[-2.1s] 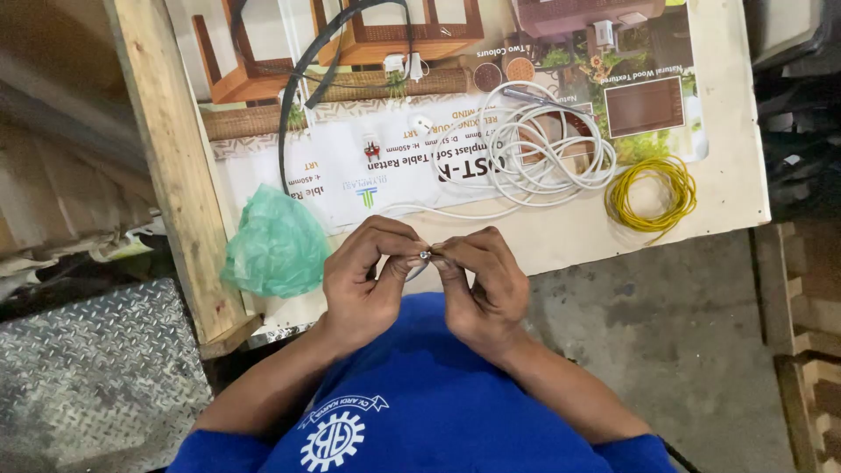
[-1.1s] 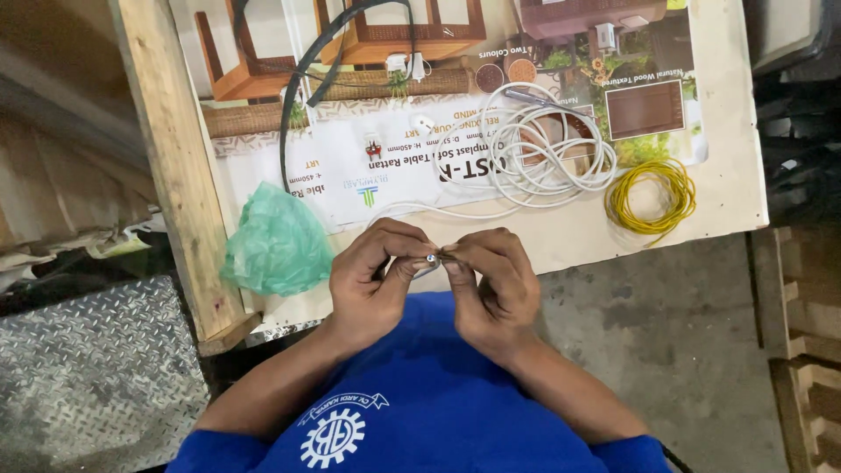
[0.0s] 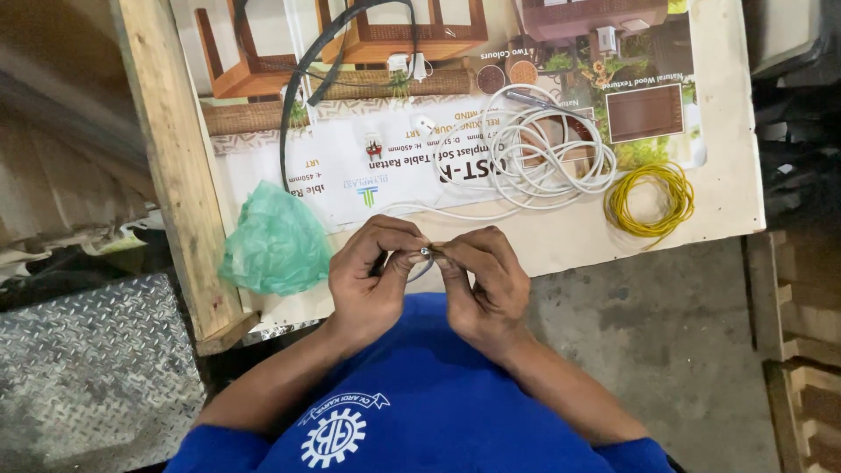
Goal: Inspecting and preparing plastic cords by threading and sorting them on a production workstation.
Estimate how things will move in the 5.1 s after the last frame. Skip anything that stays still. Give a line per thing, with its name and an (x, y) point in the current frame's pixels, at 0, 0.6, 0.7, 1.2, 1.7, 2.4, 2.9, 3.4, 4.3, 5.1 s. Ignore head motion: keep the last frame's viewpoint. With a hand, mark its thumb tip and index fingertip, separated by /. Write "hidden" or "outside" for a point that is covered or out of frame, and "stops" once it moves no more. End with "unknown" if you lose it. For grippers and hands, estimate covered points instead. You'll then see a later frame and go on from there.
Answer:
white cable: (424, 256) (420, 255) (421, 255) (420, 254) (418, 252) (421, 238) (420, 249) (419, 248) (419, 243) (435, 246)
dark cutter blade: (438, 250) (432, 248) (433, 248) (433, 249) (433, 250) (438, 241) (437, 254) (434, 256) (466, 228) (450, 228)
left hand: (419, 247)/(423, 248) (416, 248)/(416, 250) (416, 248)/(415, 251) (416, 249)/(415, 252) (414, 247)/(413, 250) (418, 240)/(418, 235) (429, 249)/(416, 244) (423, 240)/(414, 241) (413, 233)/(413, 233) (423, 238)/(433, 240)
right hand: (444, 249)/(437, 251) (440, 249)/(432, 250) (440, 249)/(432, 250) (442, 249)/(432, 252) (441, 249)/(433, 253) (448, 243)/(439, 243) (454, 247)/(439, 250) (445, 254)/(434, 251) (467, 232)/(469, 226) (444, 246)/(442, 240)

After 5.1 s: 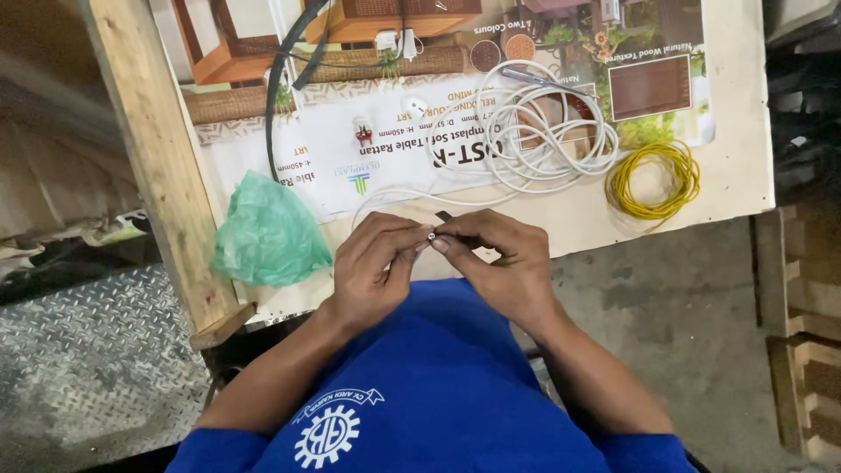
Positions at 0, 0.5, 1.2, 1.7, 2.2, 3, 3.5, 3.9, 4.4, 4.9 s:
white cable: (431, 238) (433, 236) (428, 238) (433, 238) (436, 238) (467, 238) (457, 225) (462, 225) (460, 226) (457, 218)
left hand: (418, 229)/(429, 231) (420, 233)/(432, 233) (422, 233)/(431, 231) (427, 232)/(434, 227) (431, 233)/(432, 227) (459, 235)/(465, 230) (451, 226)/(457, 218) (455, 228)/(458, 217) (451, 223)/(457, 219) (452, 217)/(453, 209)
right hand: (440, 237)/(438, 232) (445, 235)/(437, 236) (447, 236)/(444, 234) (449, 232)/(439, 232) (451, 233)/(446, 233) (471, 242)/(477, 233) (464, 239)/(465, 224) (464, 235)/(472, 224) (470, 237)/(475, 229) (460, 230)/(472, 218)

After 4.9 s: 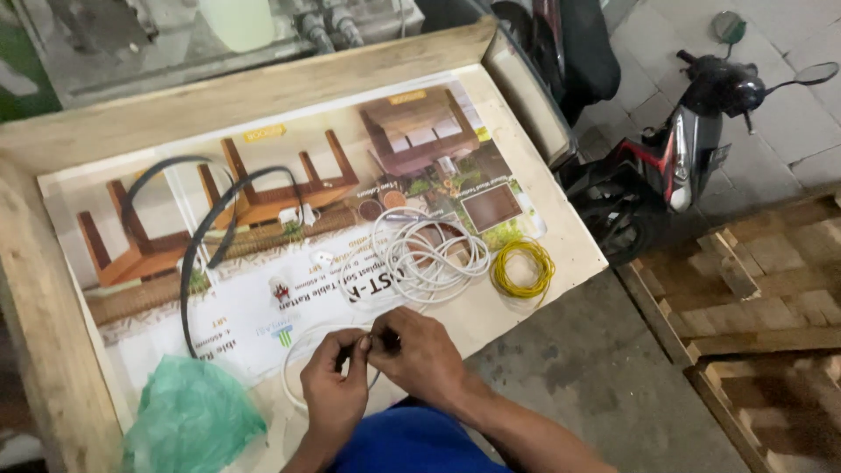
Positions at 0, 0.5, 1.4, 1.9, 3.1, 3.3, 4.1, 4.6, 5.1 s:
white cable: (368, 343) (377, 342) (376, 360) (354, 361) (333, 338) (335, 339) (339, 345) (343, 350) (340, 352)
dark cutter blade: hidden hidden hidden (373, 359) (374, 373) (377, 380) (359, 339) stops
left hand: (365, 344)/(364, 337) (374, 345)/(366, 336) (374, 365)/(370, 356) (360, 364)/(349, 342) (330, 335)/(333, 326) (331, 335)/(335, 328) (337, 343)/(333, 338) (341, 351)/(334, 347) (339, 351)/(335, 352)
right hand: (372, 350)/(379, 338) (385, 338)/(386, 331) (383, 355)/(381, 352) (378, 354)/(379, 342) (384, 377)/(377, 368) (387, 382)/(388, 375) (373, 340)/(364, 333) (369, 345)/(361, 340) (376, 343)/(353, 340)

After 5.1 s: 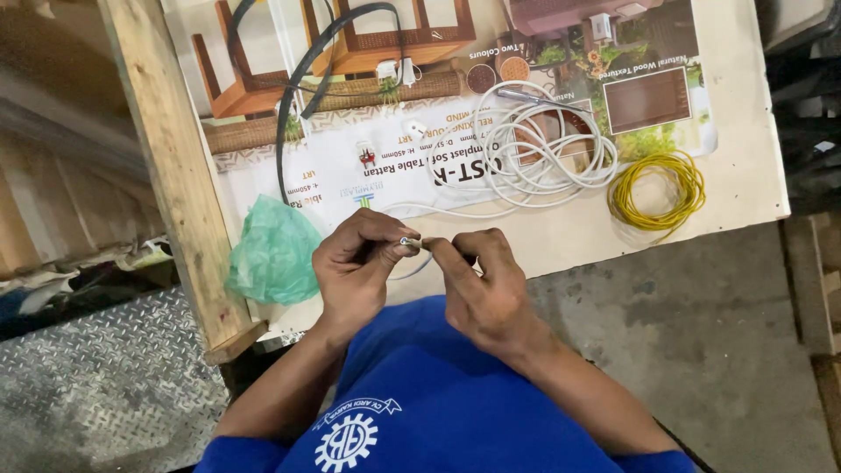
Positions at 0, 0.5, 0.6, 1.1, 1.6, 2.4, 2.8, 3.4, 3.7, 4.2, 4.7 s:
dark cutter blade: (423, 243) (419, 241) (419, 241) (419, 242) (421, 244) (433, 249) (439, 253) (432, 250) stops

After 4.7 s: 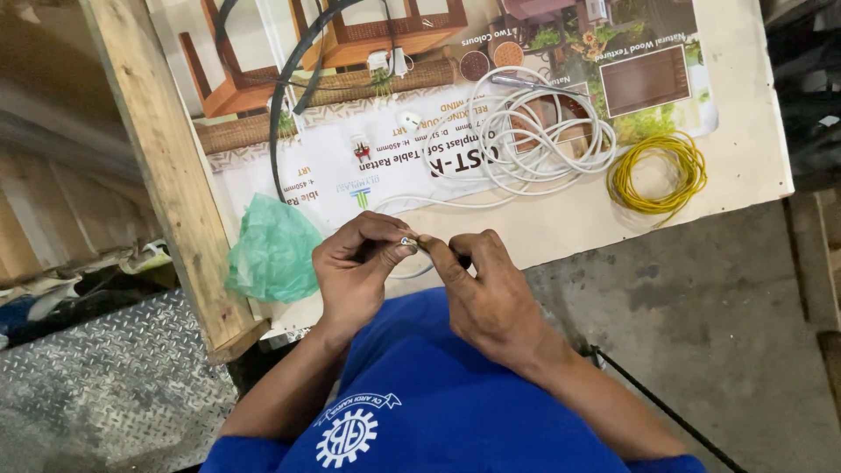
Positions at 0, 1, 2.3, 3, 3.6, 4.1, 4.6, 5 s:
white cable: (409, 243) (421, 228) (428, 227) (429, 258) (441, 263) (459, 235) (451, 270) (456, 258)
dark cutter blade: (420, 243) (429, 229) (482, 228) (483, 244) (483, 243) hidden hidden hidden
left hand: (412, 243)/(402, 242) (415, 230)/(412, 223) (420, 220)/(418, 214) (403, 261)/(401, 258) (415, 271)/(406, 271) (458, 243)/(453, 236) (444, 267)/(445, 257) (454, 258)/(450, 252)
right hand: (450, 260)/(416, 234) (453, 251)/(427, 224) (485, 235)/(483, 223) (472, 266)/(463, 267) (483, 261)/(480, 263) (469, 234)/(472, 239) (460, 264)/(454, 265) (461, 255)/(458, 244)

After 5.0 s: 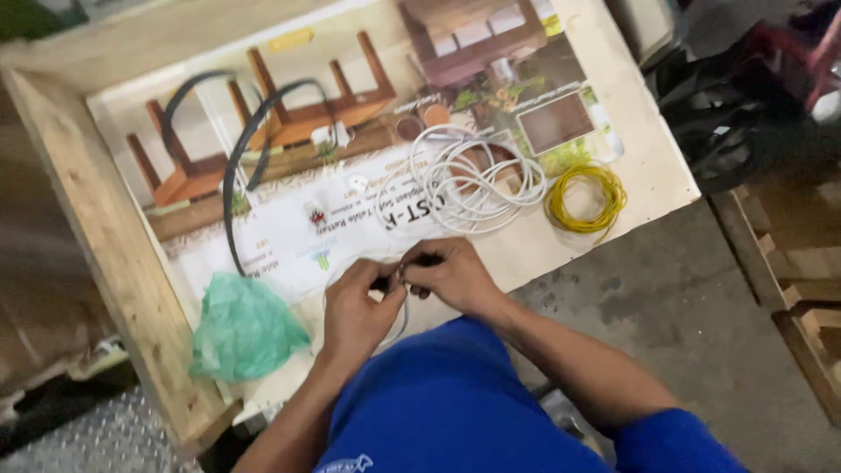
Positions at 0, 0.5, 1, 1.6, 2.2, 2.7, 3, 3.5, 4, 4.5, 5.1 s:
white cable: (401, 277) (393, 278) (390, 279) (399, 282) (387, 284) (390, 288) (392, 287) (362, 265) (352, 266) (341, 286) (339, 293)
dark cutter blade: hidden hidden hidden (404, 261) (405, 262) (405, 263) (404, 265) (426, 262) (434, 261) (428, 272) (436, 278)
left hand: (398, 277)/(393, 272) (393, 285)/(381, 267) (384, 277)/(382, 277) (391, 278)/(396, 276) (378, 280)/(380, 289) (384, 290)/(387, 296) (385, 287)/(388, 293) (348, 259)/(356, 263) (334, 260)/(341, 255) (328, 282)/(327, 277) (323, 290)/(324, 285)
right hand: (405, 274)/(402, 265) (405, 277)/(399, 268) (399, 278)/(394, 275) (406, 281)/(406, 274) (395, 282)/(394, 277) (396, 293)/(397, 282) (398, 288)/(391, 283) (426, 272)/(430, 248) (440, 274)/(443, 263) (446, 278)/(438, 265) (446, 282)/(448, 272)

